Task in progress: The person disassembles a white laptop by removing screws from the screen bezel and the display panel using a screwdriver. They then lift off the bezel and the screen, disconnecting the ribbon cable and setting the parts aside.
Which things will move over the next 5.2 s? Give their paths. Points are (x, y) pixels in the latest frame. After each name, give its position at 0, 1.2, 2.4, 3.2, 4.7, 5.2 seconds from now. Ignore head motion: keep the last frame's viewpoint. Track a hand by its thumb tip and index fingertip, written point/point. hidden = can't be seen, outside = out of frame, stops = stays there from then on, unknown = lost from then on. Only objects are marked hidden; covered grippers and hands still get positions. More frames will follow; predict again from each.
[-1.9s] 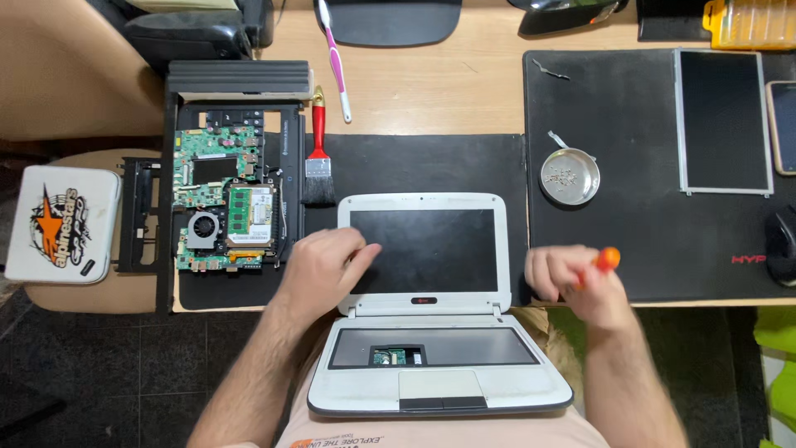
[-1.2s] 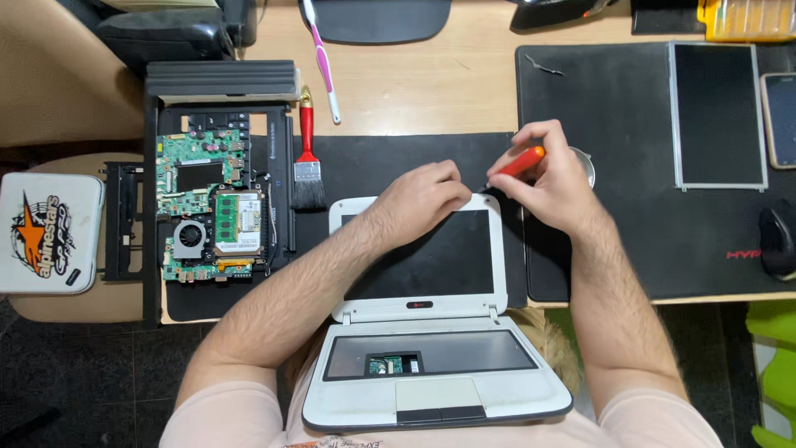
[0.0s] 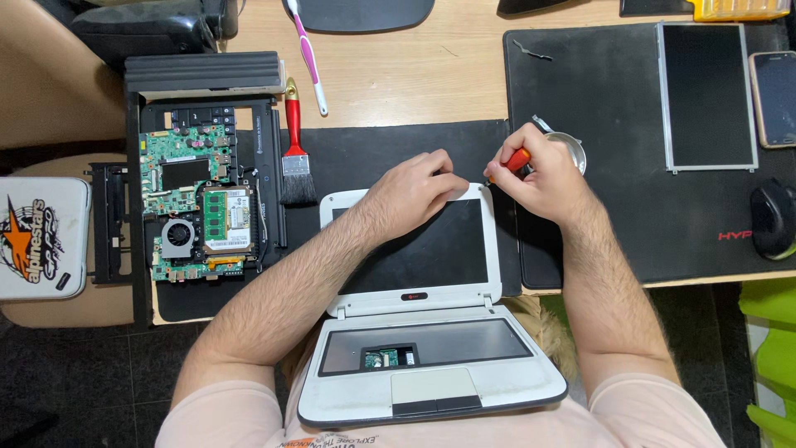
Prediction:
left hand: (449, 193)/(457, 188) (448, 193)/(468, 193) stops
right hand: (494, 163)/(506, 160) (505, 166)/(516, 150) (508, 167)/(507, 151) (518, 152)/(510, 150) (507, 166)/(500, 159) (513, 153)/(488, 145)

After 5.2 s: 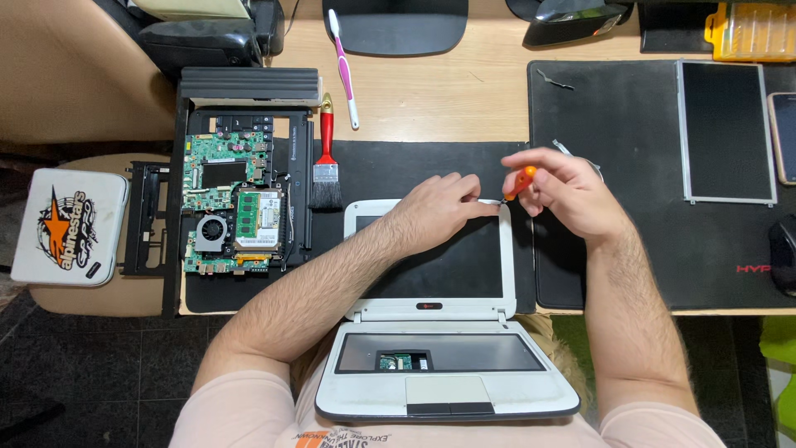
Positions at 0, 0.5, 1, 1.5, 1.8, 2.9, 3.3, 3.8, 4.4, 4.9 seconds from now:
red and orange screwdriver: (520, 183) (522, 185) (517, 181) (524, 181) (518, 175) (593, 143) (599, 141) (625, 121) (623, 118) (539, 156)
round metal screw dish: hidden hidden (577, 179) (577, 179) (577, 179) (577, 179) (577, 179) (577, 179) (560, 187) (556, 190)
left hand: (469, 209)/(492, 209) (468, 210)/(491, 210) (468, 210)/(492, 209) (468, 211)/(491, 211) (467, 209)/(489, 210) (464, 208)/(483, 210) (468, 207)/(491, 211) (469, 209)/(491, 211) (465, 209)/(485, 210) (397, 225)/(395, 205)
right hand: (532, 173)/(509, 164) (528, 181)/(526, 170) (535, 169)/(505, 163) (520, 186)/(512, 168) (511, 188)/(501, 165) (583, 140)/(581, 132) (578, 151)/(593, 147) (610, 116)/(616, 125) (613, 117)/(606, 117) (523, 160)/(515, 161)

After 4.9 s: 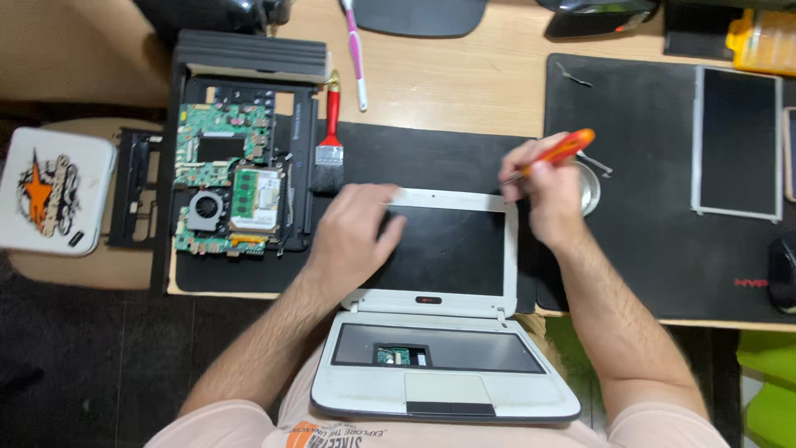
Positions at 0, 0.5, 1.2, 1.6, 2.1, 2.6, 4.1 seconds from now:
red and orange screwdriver: (555, 154) (359, 159) (362, 167) (375, 176) (380, 185) (364, 172) (365, 167)
left hand: (401, 216)/(401, 194) (374, 231)/(356, 206) (379, 231)/(363, 210) (391, 229)/(378, 208) (384, 217)/(379, 201) stops
right hand: (538, 157)/(529, 158) (358, 173)/(352, 129) (362, 181)/(351, 142) (364, 182)/(363, 168) (365, 171)/(349, 168) (363, 164)/(340, 160) (363, 154)/(344, 162)

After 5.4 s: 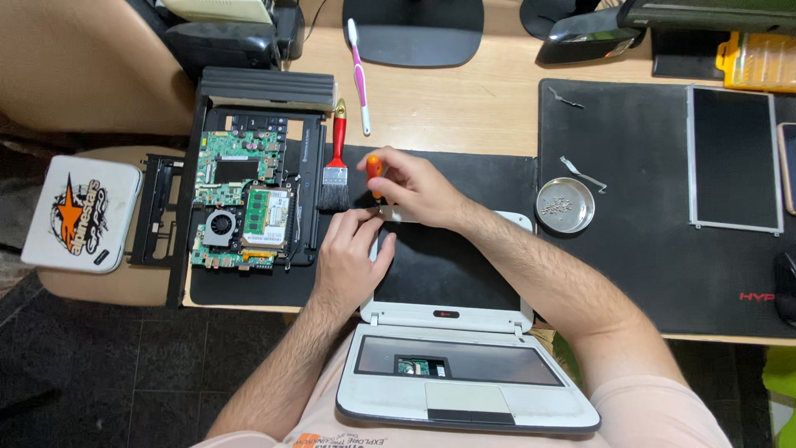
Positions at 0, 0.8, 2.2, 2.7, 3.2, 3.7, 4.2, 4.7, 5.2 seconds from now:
red and orange screwdriver: (374, 177) (452, 184) (388, 277) (380, 284) (375, 302) (376, 311) (375, 310) (368, 315) (377, 314)
left hand: (391, 232)/(383, 220) (391, 234)/(383, 222) (363, 256)/(380, 236) (372, 257)/(381, 237) (360, 252)/(380, 237) (372, 263)/(379, 254) (380, 265)/(379, 259) stops
right hand: (367, 180)/(360, 166) (448, 184)/(438, 173) (383, 298)/(369, 271) (377, 298)/(366, 279) (378, 332)/(377, 311) (375, 326)/(363, 304) (370, 319)/(362, 315) (372, 311)/(347, 323) (373, 329)/(361, 315)

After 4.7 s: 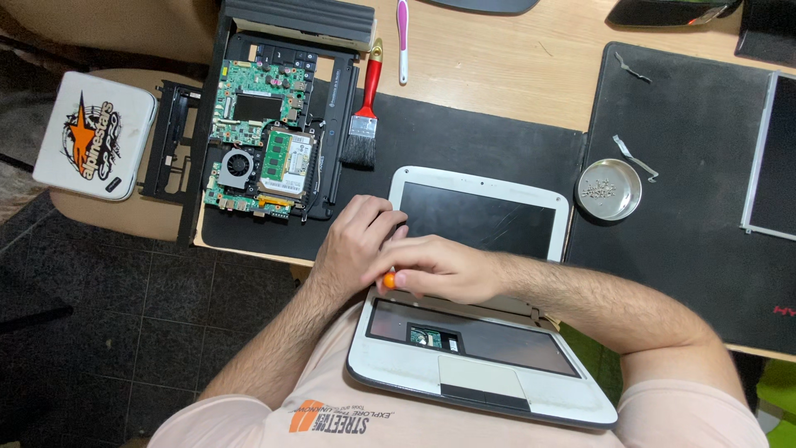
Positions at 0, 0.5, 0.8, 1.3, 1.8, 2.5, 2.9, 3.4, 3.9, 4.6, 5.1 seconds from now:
red and orange screwdriver: (389, 281) (398, 281) (399, 281) (396, 274) (389, 266) (401, 246) (469, 236) (688, 186) (707, 185) (650, 180) (640, 215)
round metal screw dish: (608, 189) (608, 189) (608, 189) (608, 189) (608, 189) (608, 189) (608, 189) (608, 189) (608, 189) (627, 191) (643, 189)
left hand: (405, 229)/(401, 218) (404, 223)/(403, 218) (404, 223)/(402, 219) (405, 233)/(399, 222) (407, 231)/(405, 218) (406, 233)/(397, 222) (408, 226)/(407, 218) (410, 225)/(410, 217) (413, 228)/(411, 217) (413, 225)/(412, 216) (502, 231)/(513, 182)
right hand: (394, 277)/(366, 286) (392, 295)/(381, 279) (392, 299)/(380, 279) (395, 283)/(375, 274) (390, 276)/(373, 267) (393, 264)/(383, 237) (450, 259)/(451, 244) (648, 177)/(658, 181) (680, 172)/(677, 184) (599, 206)/(627, 169) (620, 212)/(596, 236)

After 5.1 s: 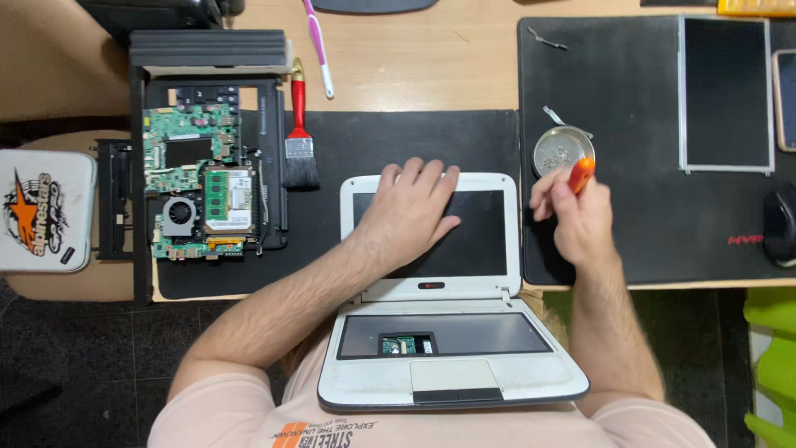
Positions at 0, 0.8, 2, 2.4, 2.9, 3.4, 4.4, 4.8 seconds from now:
red and orange screwdriver: (578, 178) (545, 183) (543, 153) (541, 158) (542, 158) (537, 158) (532, 166) (547, 151)
left hand: (456, 219)/(455, 171) (464, 168)/(450, 171) (457, 173)/(449, 174) (456, 171)/(449, 175) (470, 174)/(453, 176) (466, 175)/(445, 176) (471, 169)/(453, 174) (470, 167)/(454, 174)
right hand: (559, 179)/(544, 206) (529, 184)/(508, 217) (520, 156)/(557, 118) (516, 160)/(550, 135) (515, 159)/(551, 136) (511, 162)/(546, 142) (511, 172)/(537, 149) (522, 159)/(560, 120)

